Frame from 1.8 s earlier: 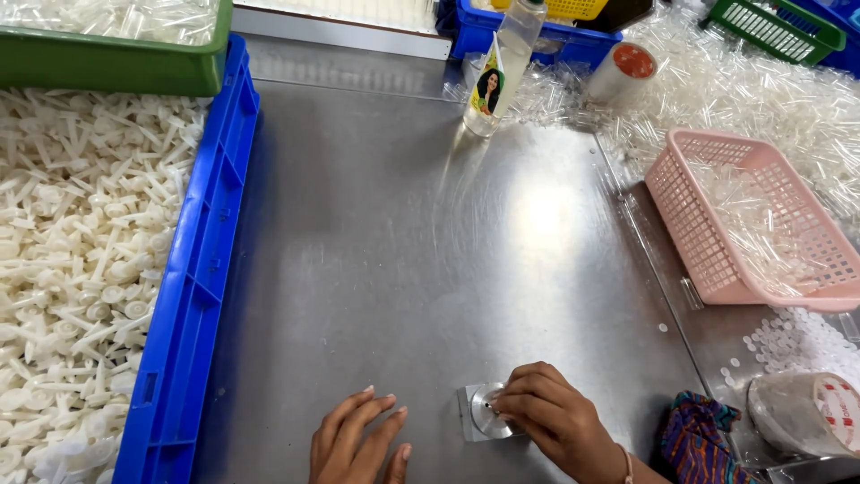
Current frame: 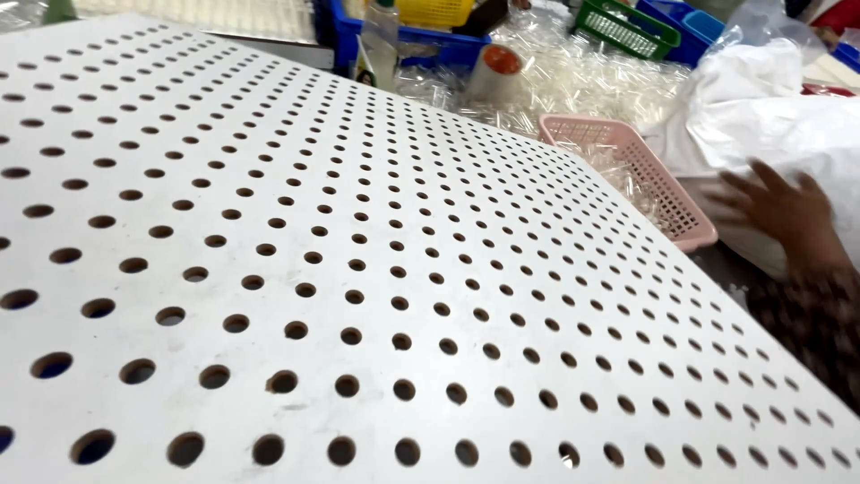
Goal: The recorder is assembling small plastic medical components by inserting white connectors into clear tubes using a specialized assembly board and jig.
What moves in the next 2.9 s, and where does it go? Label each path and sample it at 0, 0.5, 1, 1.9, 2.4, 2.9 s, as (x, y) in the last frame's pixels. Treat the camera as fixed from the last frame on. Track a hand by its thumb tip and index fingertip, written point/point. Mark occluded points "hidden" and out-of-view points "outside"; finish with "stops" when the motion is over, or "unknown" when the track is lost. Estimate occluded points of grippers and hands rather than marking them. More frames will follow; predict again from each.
metal jig block with red pad: hidden hidden hidden (788, 449) (808, 458) (778, 426)
round metal jig lid: hidden hidden hidden (792, 436) (812, 445) (759, 410)

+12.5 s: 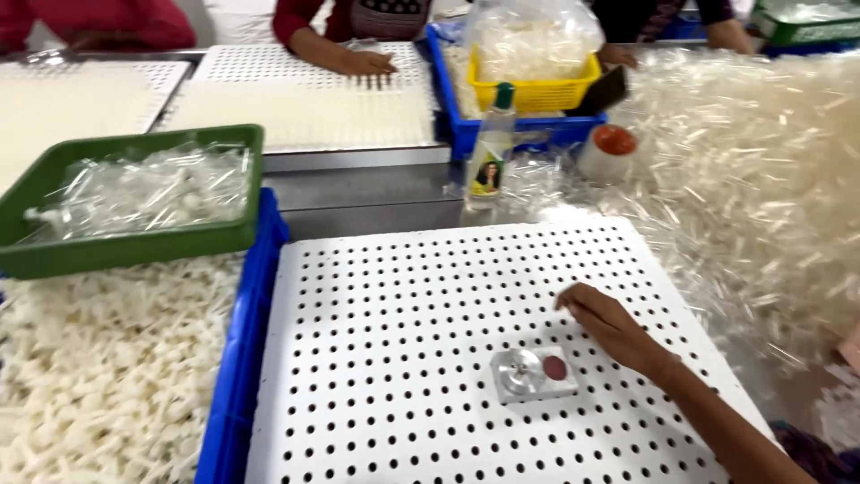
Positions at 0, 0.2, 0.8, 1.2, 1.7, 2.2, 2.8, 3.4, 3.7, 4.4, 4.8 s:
metal jig block with red pad: (533, 374) (533, 374) (500, 360) (490, 346) (493, 339) stops
round metal jig lid: (517, 370) (517, 370) (486, 358) (475, 345) (480, 335) stops
handful of white plastic connectors: hidden hidden hidden hidden hidden hidden (163, 400) (124, 398) (109, 391) (425, 399) (418, 397)
right hand: (572, 313)/(561, 308) (569, 413)/(555, 348) (521, 385)/(513, 333) (511, 373)/(505, 317) (569, 349)/(567, 330) (554, 355)/(558, 341) stops

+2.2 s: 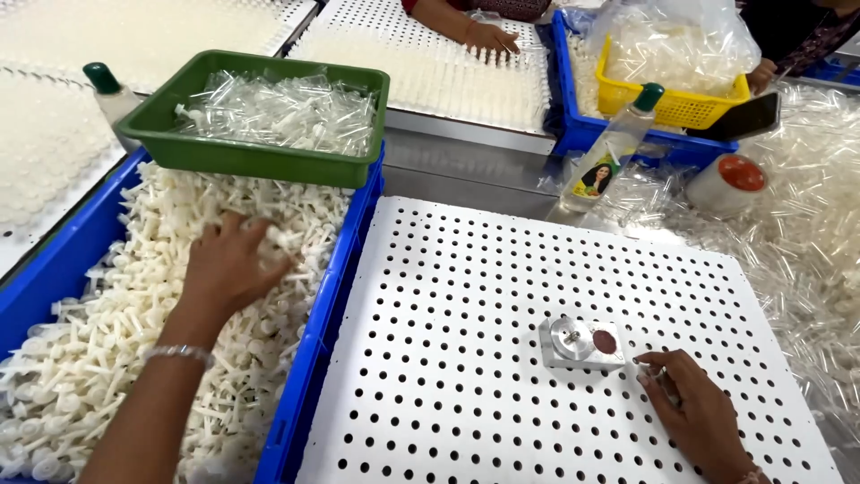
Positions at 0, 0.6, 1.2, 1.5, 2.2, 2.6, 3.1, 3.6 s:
handful of white plastic connectors: hidden (253, 304) (225, 291) (217, 281) (491, 377) (486, 374) (470, 371) (470, 371)
left hand: (291, 256)/(263, 220) (271, 329)/(259, 283) (260, 294)/(239, 280) (257, 282)/(231, 268) (517, 396)/(502, 377) (519, 399)/(514, 360) (502, 403)/(490, 337) (389, 328)/(397, 291)
right hand: (639, 376)/(646, 363) (642, 381)/(644, 368) (646, 379)/(646, 366) (644, 380)/(644, 367) (645, 380)/(643, 367) (649, 377)/(648, 366) (651, 374)/(651, 363) (661, 371)/(656, 354)

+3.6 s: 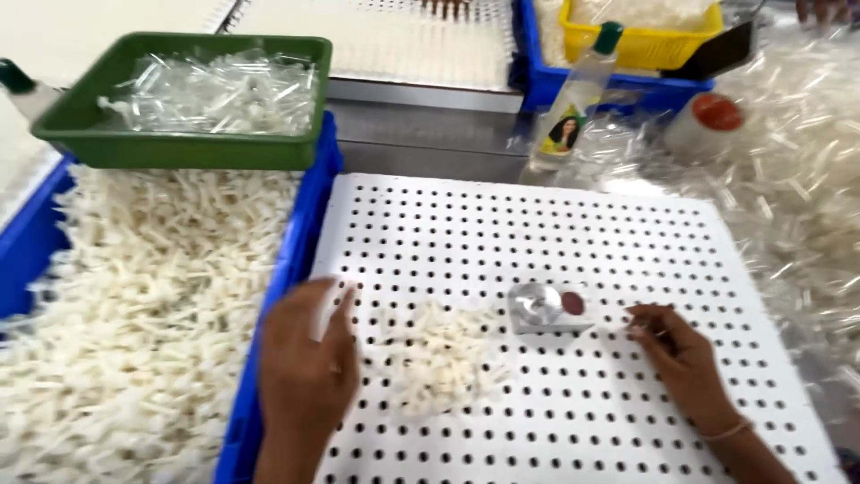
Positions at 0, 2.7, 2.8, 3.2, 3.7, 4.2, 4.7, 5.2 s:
metal jig block with red pad: (551, 308) (551, 308) (551, 308) (551, 308) (551, 308) (547, 290) (552, 282) (552, 282)
round metal jig lid: (536, 301) (536, 301) (536, 301) (536, 301) (536, 301) (535, 282) (539, 272) (539, 272)
handful of clear plastic tubes: hidden outside outside outside outside (633, 380) (582, 373) (589, 396)
right hand: (636, 333)/(631, 317) outside outside outside outside (613, 407)/(604, 365) (564, 394)/(563, 345) (609, 374)/(587, 352)

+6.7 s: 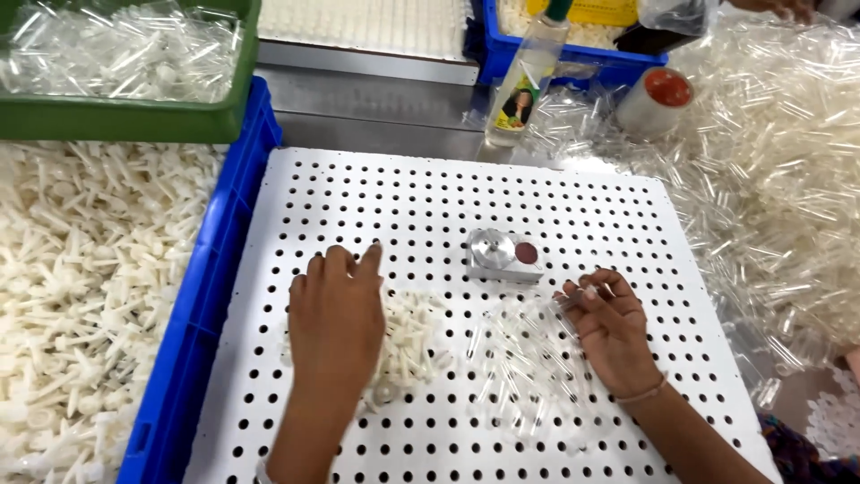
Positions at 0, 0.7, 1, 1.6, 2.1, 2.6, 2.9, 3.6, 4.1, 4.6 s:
single clear plastic tube: (575, 296) (581, 290) (584, 274) (521, 248) (528, 247) (491, 363) (487, 368) (282, 134) (286, 150) (286, 150)
single white plastic connector: hidden hidden hidden hidden hidden (479, 387) (469, 376) (283, 121) (282, 136) (282, 136)
left hand: (376, 287)/(378, 256) (440, 420)/(432, 407) (427, 455)/(432, 452) (497, 438)/(491, 432) (471, 413)/(477, 394) (465, 389)/(474, 375) (459, 381)/(464, 376) (283, 341)/(296, 318) (312, 347)/(305, 336) (422, 407)/(436, 383)
right hand: (591, 294)/(594, 282) (587, 294)/(574, 285) (575, 280)/(583, 258) (529, 256)/(513, 240) (523, 256)/(513, 234) (506, 369)/(503, 347) (493, 378)/(490, 354) (282, 140)/(275, 124) (449, 231)/(455, 223) (564, 308)/(568, 297)

